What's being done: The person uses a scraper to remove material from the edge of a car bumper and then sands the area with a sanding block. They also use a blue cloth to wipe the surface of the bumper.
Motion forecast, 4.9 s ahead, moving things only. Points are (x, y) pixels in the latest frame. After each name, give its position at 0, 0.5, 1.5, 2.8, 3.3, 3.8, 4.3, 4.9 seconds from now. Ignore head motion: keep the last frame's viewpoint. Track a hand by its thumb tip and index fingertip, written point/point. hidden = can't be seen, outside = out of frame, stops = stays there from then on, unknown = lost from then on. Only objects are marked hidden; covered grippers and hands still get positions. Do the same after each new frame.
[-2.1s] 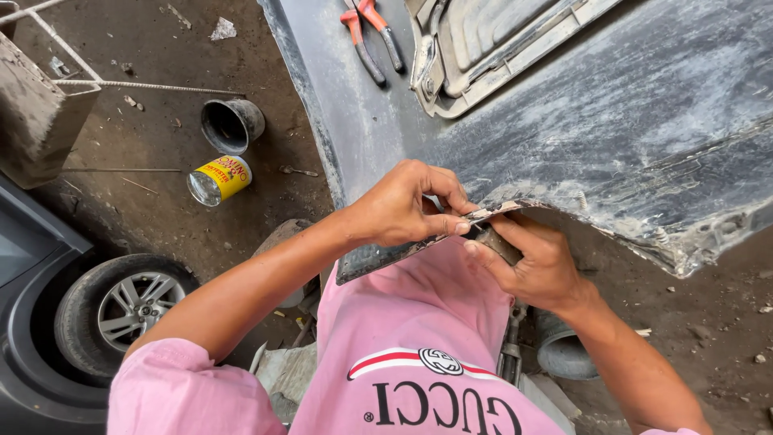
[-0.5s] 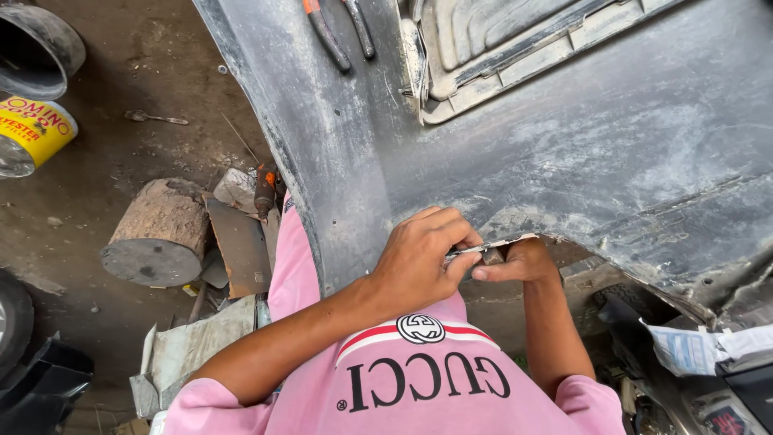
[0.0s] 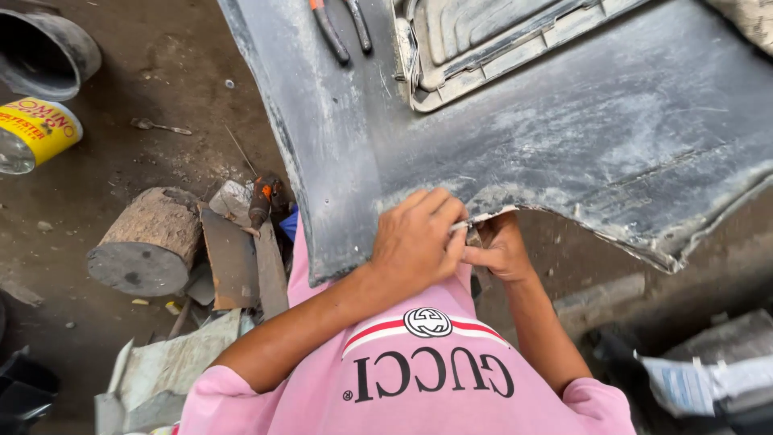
wooden block tool with metal tip: (468, 244) (467, 242) (475, 267) (459, 262) (462, 252) (462, 258) (462, 238) (464, 248)
left hand: (460, 232)/(456, 223) (424, 200)/(421, 186) (492, 275)/(440, 233) (403, 208)/(424, 181) (403, 208)/(426, 180) (406, 211)/(431, 184) (402, 204)/(424, 176) (402, 233)/(429, 212)
right hand: (461, 255)/(468, 206) (443, 234)/(449, 199) (466, 312)/(473, 258) (469, 284)/(462, 232) (466, 254)/(464, 257) (470, 278)/(464, 230) (473, 241)/(449, 246) (482, 261)/(457, 219)

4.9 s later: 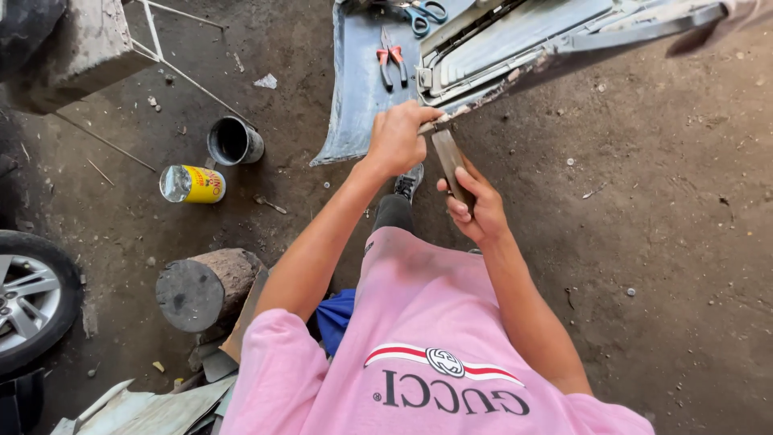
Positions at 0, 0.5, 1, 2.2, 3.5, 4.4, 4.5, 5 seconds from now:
wooden block tool with metal tip: (453, 168) (468, 199) (467, 202) (477, 217) (408, 161) (358, 76) stops
thin metal wire: hidden hidden hidden hidden hidden (402, 140) (406, 157) (403, 150)
left hand: (414, 133)/(436, 113) (430, 137)/(436, 125) (435, 138)/(441, 128) (435, 137)/(442, 129) (431, 90)/(433, 90) (397, 137)/(406, 139) (399, 156)/(407, 157) (395, 143)/(396, 129)
right hand: (464, 169)/(451, 147) (465, 184)/(449, 177) (472, 183)/(452, 187) (471, 217)/(471, 218) (395, 161)/(415, 145) (397, 152)/(405, 129) (400, 171)/(408, 149) (410, 173)/(408, 162)

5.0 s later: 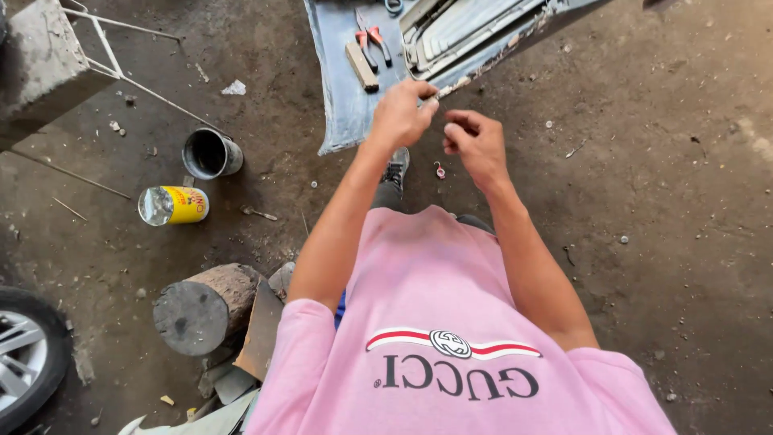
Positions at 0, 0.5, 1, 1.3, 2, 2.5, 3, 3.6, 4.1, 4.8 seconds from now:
thin metal wire: (446, 102) (435, 103) (436, 104) (435, 101) (449, 79) (461, 61) (467, 37) (485, 60) (486, 63) (480, 48)
left hand: (433, 100)/(431, 89) (430, 98)/(426, 94) (430, 99)/(425, 95) (432, 98)/(428, 93) (432, 84)/(434, 85) (451, 48)/(459, 46) (460, 29)/(462, 33) (478, 41)/(480, 48) (479, 38)/(478, 46) (472, 45)/(477, 47)
right hand: (450, 127)/(445, 119) (441, 112)/(436, 106) (441, 111)/(437, 104) (440, 108)/(437, 101) (441, 97)/(442, 94) (464, 72)/(477, 68) (471, 48)/(483, 44) (490, 61)/(507, 60) (483, 79)/(496, 80) (488, 43)/(494, 44)

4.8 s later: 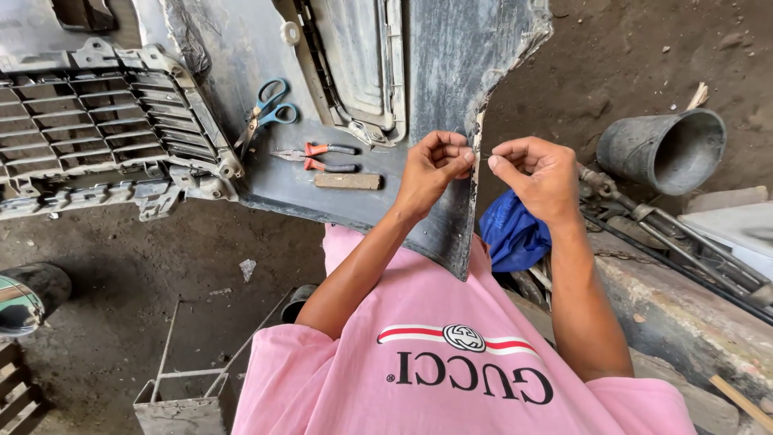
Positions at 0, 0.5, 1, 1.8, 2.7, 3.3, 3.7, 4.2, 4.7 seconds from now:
left hand: (466, 154)/(462, 144) (468, 157)/(462, 144) (472, 158)/(463, 145) (476, 158)/(467, 143) (470, 158)/(464, 131) (469, 156)/(465, 137) (469, 158)/(466, 140) (460, 148)/(458, 136) (476, 155)/(480, 137)
right hand: (494, 159)/(497, 151) (488, 150)/(496, 145) (480, 152)/(485, 146) (482, 152)/(484, 131) (481, 159)/(478, 133) (490, 172)/(493, 153) (497, 160)/(500, 145) (491, 161)/(501, 150) (482, 167)/(501, 149)

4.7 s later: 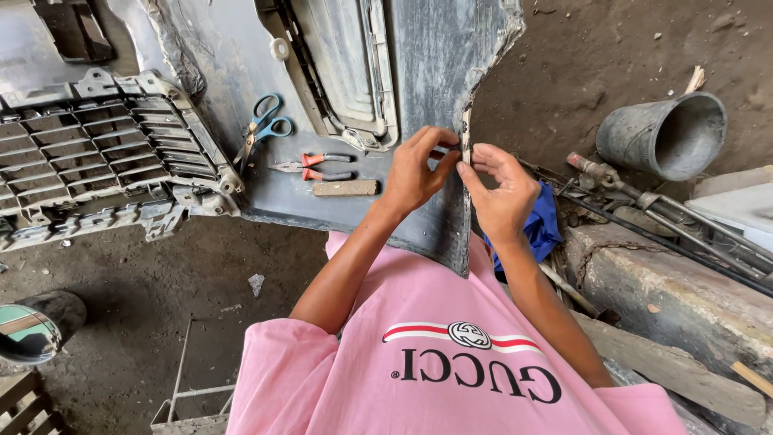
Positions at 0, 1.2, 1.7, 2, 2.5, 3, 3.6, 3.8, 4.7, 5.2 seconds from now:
left hand: (454, 153)/(455, 134) (456, 156)/(459, 144) (453, 156)/(457, 144) (451, 157)/(455, 145) (453, 153)/(459, 144) (455, 154)/(461, 142) (453, 161)/(462, 144) (456, 157)/(462, 144) (461, 147)/(461, 153) (456, 160)/(458, 151)
right hand: (462, 163)/(479, 144) (464, 159)/(474, 145) (463, 159)/(471, 142) (464, 161)/(474, 144) (460, 167)/(478, 143) (467, 156)/(475, 138) (467, 159)/(480, 137) (465, 163)/(478, 150) (465, 165)/(472, 160) (468, 167)/(474, 160)

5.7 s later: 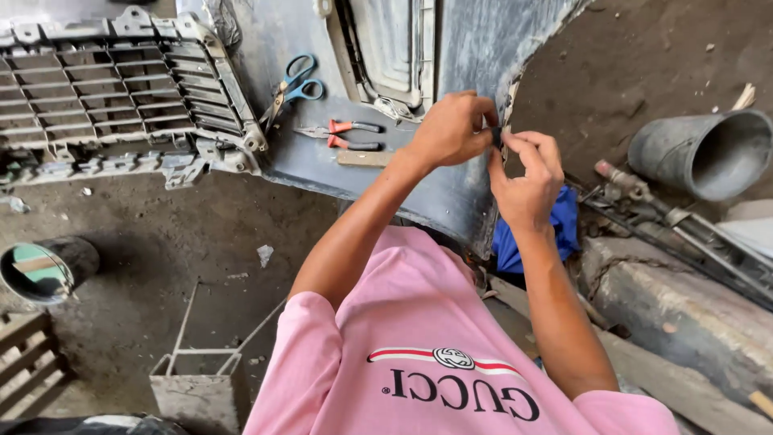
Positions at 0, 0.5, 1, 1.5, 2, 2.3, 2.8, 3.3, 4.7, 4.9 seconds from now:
thin metal wire: (498, 133) (478, 128) (474, 132) (471, 135) (467, 139) (473, 140) (476, 132) hidden (477, 139) (481, 140)
left hand: (484, 131)/(487, 124) (473, 124)/(478, 128) (468, 123)/(479, 116) (473, 131)/(467, 134) (475, 125)/(466, 127) (471, 128)/(465, 125) (471, 130)/(471, 119) (476, 122)/(465, 129) (459, 121)/(475, 115) (456, 131)/(486, 120)
right hand: (495, 149)/(506, 133) (476, 137)/(485, 124) (458, 141)/(474, 136) (464, 135)/(476, 135) (463, 146)/(469, 138) (465, 157)/(467, 147) (457, 141)/(460, 144) (450, 136)/(456, 137) (475, 151)/(485, 142) (480, 150)/(490, 143)

